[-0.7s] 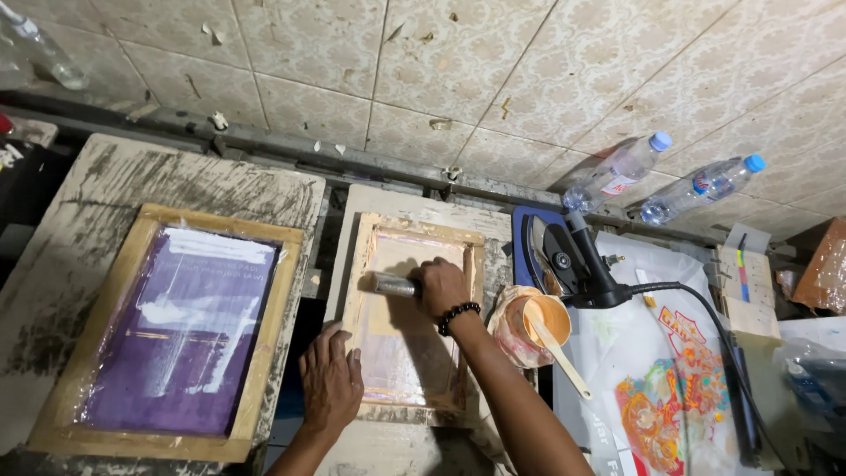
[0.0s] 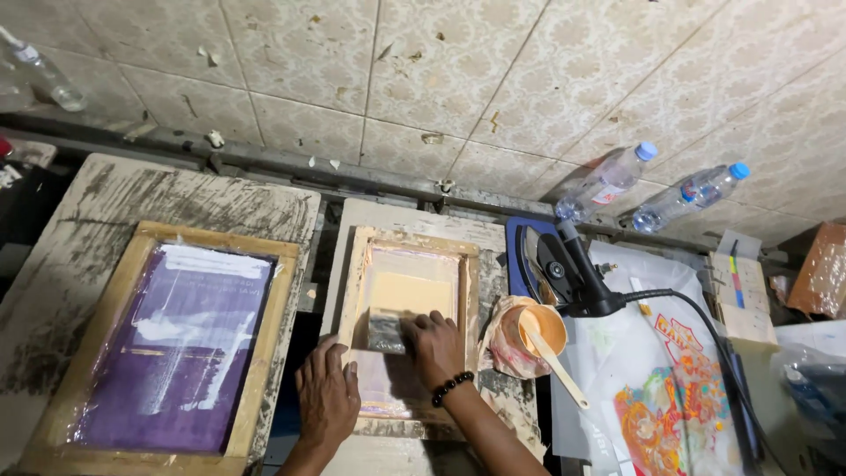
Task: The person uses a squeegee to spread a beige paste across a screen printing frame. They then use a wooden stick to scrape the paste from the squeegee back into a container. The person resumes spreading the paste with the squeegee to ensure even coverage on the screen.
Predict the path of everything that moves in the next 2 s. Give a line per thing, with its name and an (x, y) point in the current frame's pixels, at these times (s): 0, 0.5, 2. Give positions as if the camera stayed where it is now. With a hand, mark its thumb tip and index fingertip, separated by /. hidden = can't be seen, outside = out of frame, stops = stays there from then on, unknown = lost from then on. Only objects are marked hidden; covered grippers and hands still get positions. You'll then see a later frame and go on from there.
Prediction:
small squeegee: (390, 331) (393, 287) (388, 352)
right hand: (412, 334)/(404, 320) (415, 290)/(411, 287) (411, 344)/(406, 347)

